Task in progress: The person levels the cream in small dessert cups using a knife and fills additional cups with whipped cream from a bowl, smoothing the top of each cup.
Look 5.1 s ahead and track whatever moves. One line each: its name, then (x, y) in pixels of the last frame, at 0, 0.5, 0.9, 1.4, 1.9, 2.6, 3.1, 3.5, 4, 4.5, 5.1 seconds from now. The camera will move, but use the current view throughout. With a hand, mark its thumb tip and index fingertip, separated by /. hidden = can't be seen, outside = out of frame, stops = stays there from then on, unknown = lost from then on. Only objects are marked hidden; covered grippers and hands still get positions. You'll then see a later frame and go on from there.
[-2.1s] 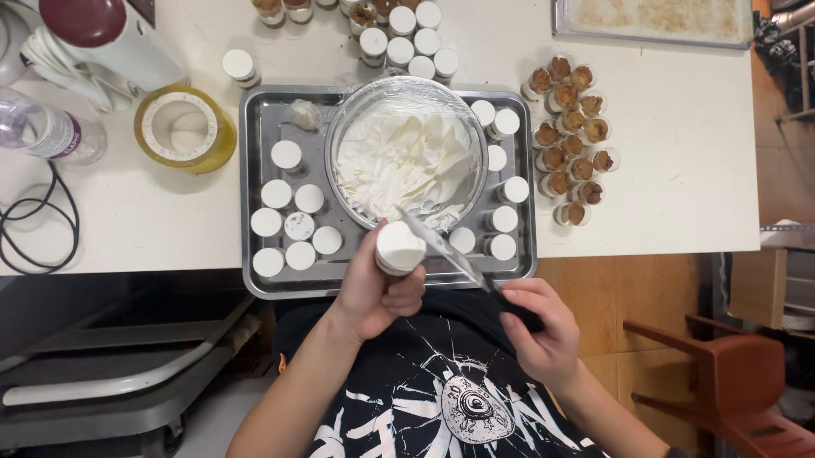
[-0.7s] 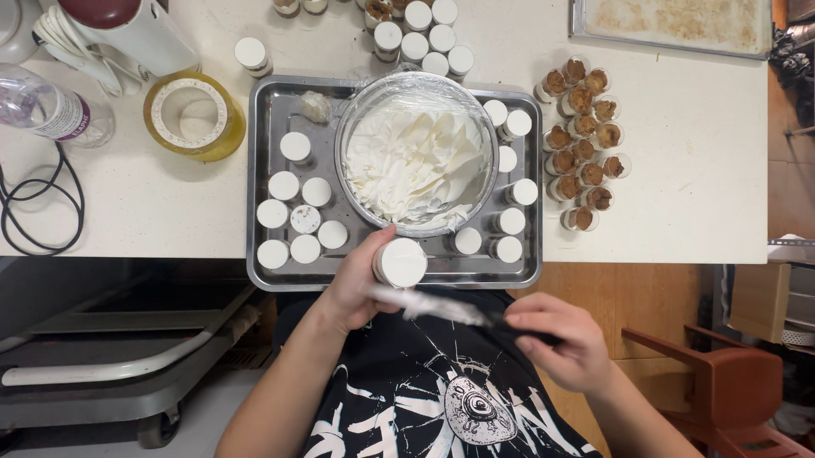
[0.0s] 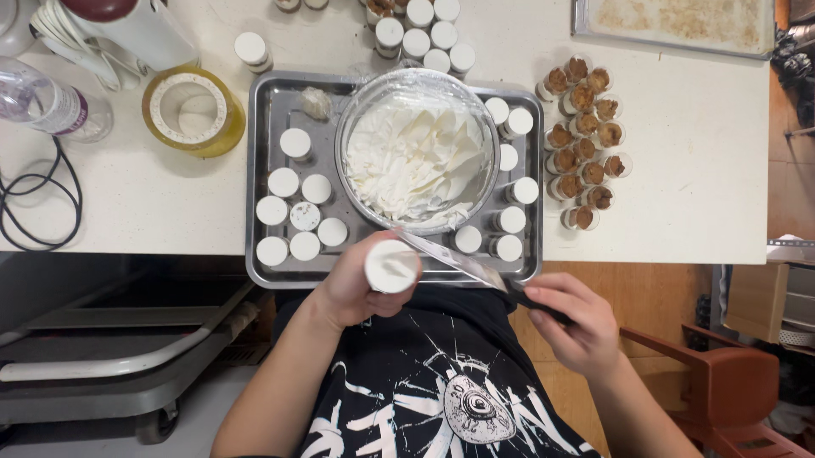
black-handled knife: (486, 276) (453, 307) (492, 229) (540, 271) (468, 250) (460, 268) (454, 316) (477, 253) (476, 271) (466, 260) (471, 248)
cream-topped dessert cup: (391, 266) (406, 270) (381, 231) (403, 212) (417, 222) (402, 247) (345, 289) (412, 268) (416, 276) (415, 251) (411, 247)
left hand: (393, 230)/(405, 282) (402, 235)/(419, 267) (359, 208)/(393, 233) (372, 215)/(405, 201) (392, 237)/(404, 201) (366, 215)/(412, 227) (318, 268)/(365, 288) (413, 230)/(419, 275) (420, 250)/(415, 282) (408, 219)/(423, 259) (397, 218)/(418, 245)
right hand: (532, 311)/(530, 290) (520, 330)/(509, 314) (518, 265)/(515, 246) (557, 305)/(560, 286) (511, 304)/(492, 279) (499, 318)/(499, 294) (493, 357)/(489, 336) (532, 296)/(519, 272) (532, 308)/(517, 285) (519, 308)/(501, 284) (520, 300)/(500, 276)

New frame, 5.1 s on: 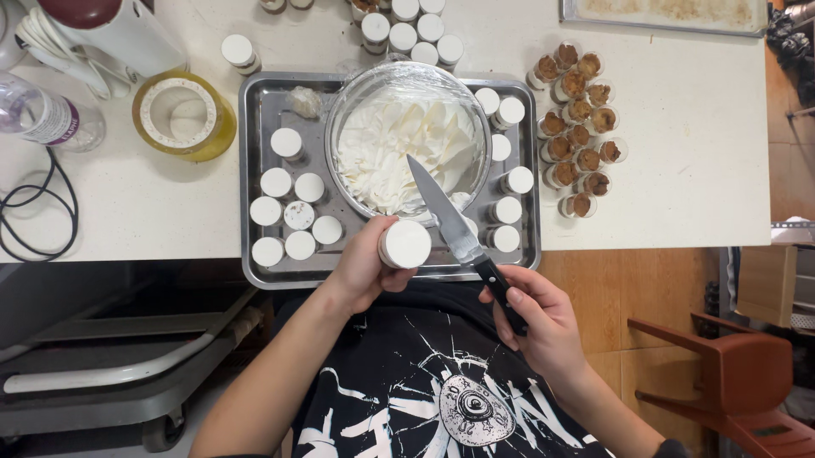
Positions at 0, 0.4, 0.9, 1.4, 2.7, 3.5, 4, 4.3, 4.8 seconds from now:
black-handled knife: (465, 243) (456, 263) (476, 250) (509, 253) (487, 275) (507, 251) (503, 252) (529, 261) (490, 279)
cream-topped dessert cup: (405, 244) (402, 243) (372, 231) (374, 247) (400, 247) (382, 245) (396, 245) (407, 250) (415, 253)
left hand: (390, 217)/(411, 242) (394, 220)/(416, 244) (353, 207)/(385, 234) (346, 221)/(377, 229) (377, 216)/(410, 232) (360, 217)/(386, 235) (375, 219)/(402, 235) (387, 221)/(411, 238) (398, 225)/(416, 246)
right hand: (516, 292)/(496, 269) (494, 310)/(495, 288) (510, 294)/(504, 271) (544, 275)/(534, 256) (535, 311)/(536, 295) (537, 288)/(533, 267) (548, 276)/(531, 271) (572, 309)/(564, 285) (519, 305)/(518, 284)

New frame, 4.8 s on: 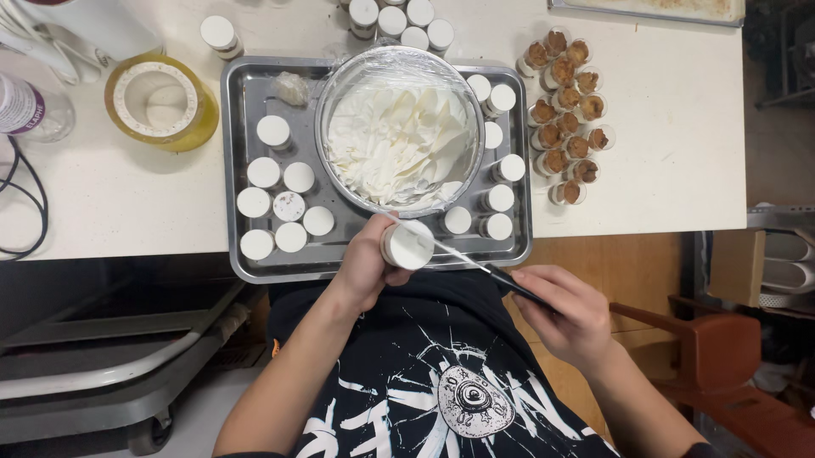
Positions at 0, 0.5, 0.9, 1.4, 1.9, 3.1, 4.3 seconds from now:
black-handled knife: (486, 268) (478, 236) (469, 205) (496, 264) (446, 262) (485, 234) (475, 225)
cream-topped dessert cup: (409, 244) (394, 239) (385, 240) (396, 237) (393, 230) (363, 233) (413, 225)
left hand: (391, 217)/(410, 237) (378, 211)/(401, 242) (368, 213)/(393, 239) (375, 207)/(404, 227) (366, 204)/(396, 226) (339, 210)/(370, 232) (420, 255)/(413, 212)
right hand: (516, 294)/(515, 272) (519, 273)/(507, 254) (494, 243)/(493, 224) (519, 302)/(520, 277) (482, 303)/(482, 279) (519, 263)/(508, 250) (509, 272)/(495, 255)

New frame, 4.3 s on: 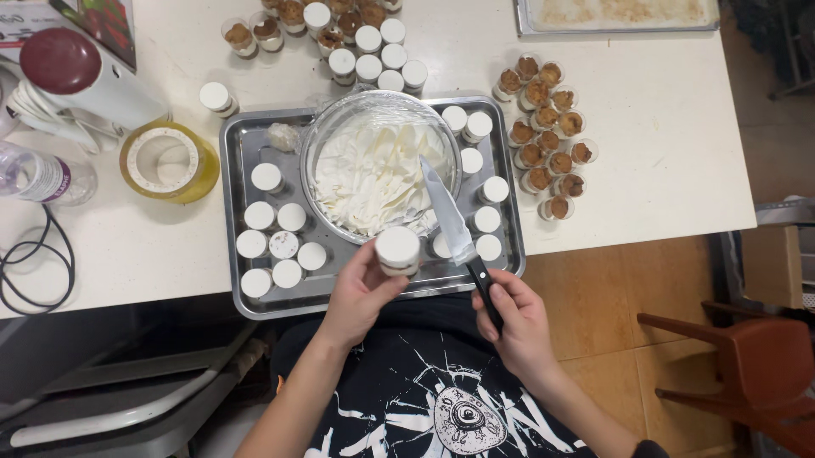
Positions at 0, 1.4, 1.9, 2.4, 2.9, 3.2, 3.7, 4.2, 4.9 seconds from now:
black-handled knife: (461, 246) (483, 246) (436, 238) (467, 243) (477, 220) (491, 198) (441, 231) (450, 246) (473, 285)
cream-topped dessert cup: (397, 251) (419, 264) stops
dessert cup with brown biscuit layer: (330, 42) (330, 42) (330, 42) (325, 51) (290, 41) (270, 140) (296, 267) (325, 268) (346, 246)
left hand: (406, 279)/(398, 238) (408, 297)/(403, 287) (300, 92)/(287, 70) (326, 70)/(317, 38) (313, 49)/(292, 30) (303, 158)/(280, 127) (326, 283)/(299, 246) (353, 285)/(322, 249) (369, 267)/(343, 227)
right hand: (497, 289)/(483, 273) (509, 294)/(500, 281) (462, 283)/(453, 270) (485, 283)/(479, 269) (510, 260)/(508, 243) (522, 218)/(512, 195) (479, 222)/(472, 225) (496, 279)/(484, 254) (530, 323)/(526, 305)

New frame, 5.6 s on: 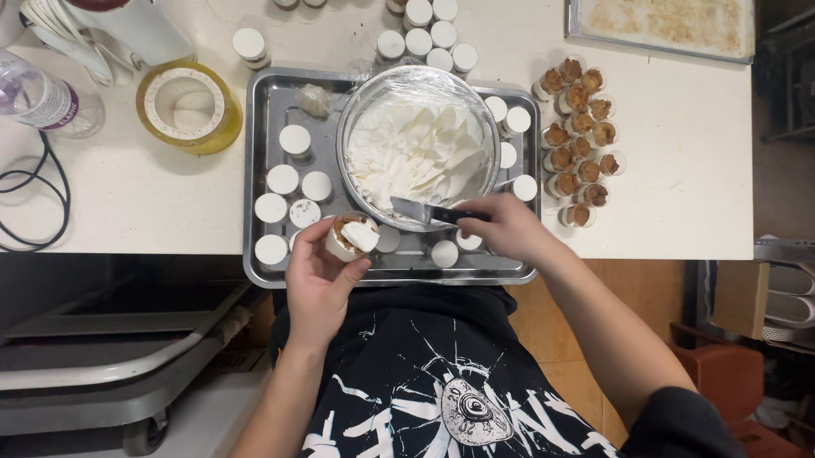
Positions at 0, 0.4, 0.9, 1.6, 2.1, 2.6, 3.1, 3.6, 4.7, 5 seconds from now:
black-handled knife: (439, 212) (484, 224) (465, 254) (509, 278) (495, 281) (500, 284) (505, 287) (504, 281) (502, 288) (498, 287)
dessert cup with brown biscuit layer: (353, 238) (369, 220) (416, 224) (394, 234) (396, 251) stops
left hand: (368, 261)/(339, 222) (364, 237)/(359, 202) (400, 237)/(410, 206) (349, 222)/(402, 212) (353, 225)/(409, 226) (352, 226)/(409, 229) (353, 227)/(408, 229) (356, 234)/(402, 227) (352, 249)/(396, 225) (355, 255)/(394, 224)
right hand: (462, 226)/(452, 214) (523, 266)/(513, 244) (492, 306)/(505, 287) (546, 321)/(557, 302) (546, 314)/(548, 302) (548, 315)/(552, 302) (556, 315)/(557, 303) (550, 315)/(556, 302) (543, 321)/(550, 304) (540, 325)/(547, 305)

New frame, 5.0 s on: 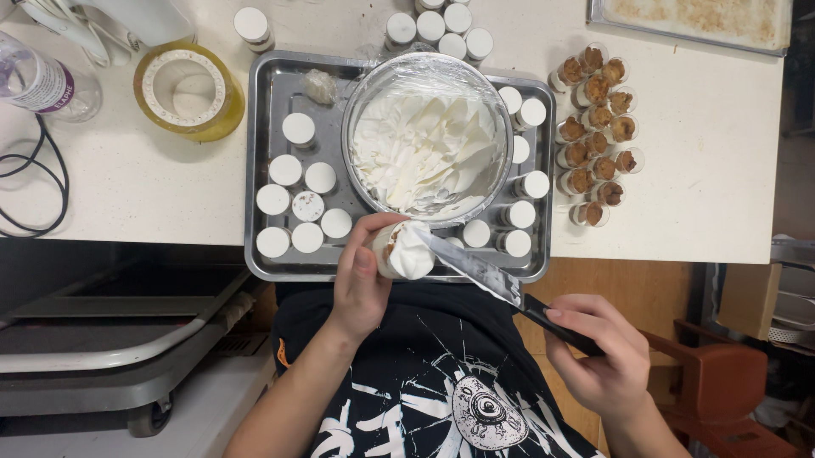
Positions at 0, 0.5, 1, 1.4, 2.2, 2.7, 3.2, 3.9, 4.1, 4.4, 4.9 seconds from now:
black-handled knife: (506, 289) (502, 294) (509, 294) (501, 282) (481, 306) (488, 285) (514, 238) (520, 278) (510, 267) (486, 259) (495, 230)
dessert cup with brown biscuit layer: (404, 251) (405, 249) (408, 252) (404, 247) (409, 252) (410, 263) (395, 247) (391, 240) (397, 247) (395, 243) (373, 244)
left hand: (359, 253)/(400, 220) (359, 248)/(401, 219) (362, 240)/(408, 223) (359, 229)/(416, 227) (364, 220)/(420, 231) (372, 229)/(421, 239) (357, 217)/(409, 231) (353, 213)/(391, 216) (360, 217)/(404, 224) (359, 223)/(394, 222) (327, 218)/(377, 224)
right hand: (548, 329)/(556, 310) (547, 332)/(557, 315) (555, 329)/(564, 315) (549, 320)/(557, 308) (530, 344)/(532, 314) (533, 326)/(531, 299) (551, 293)/(552, 265) (552, 319)/(542, 301) (554, 316)/(543, 294) (532, 311)/(523, 283) (526, 267)/(529, 242)

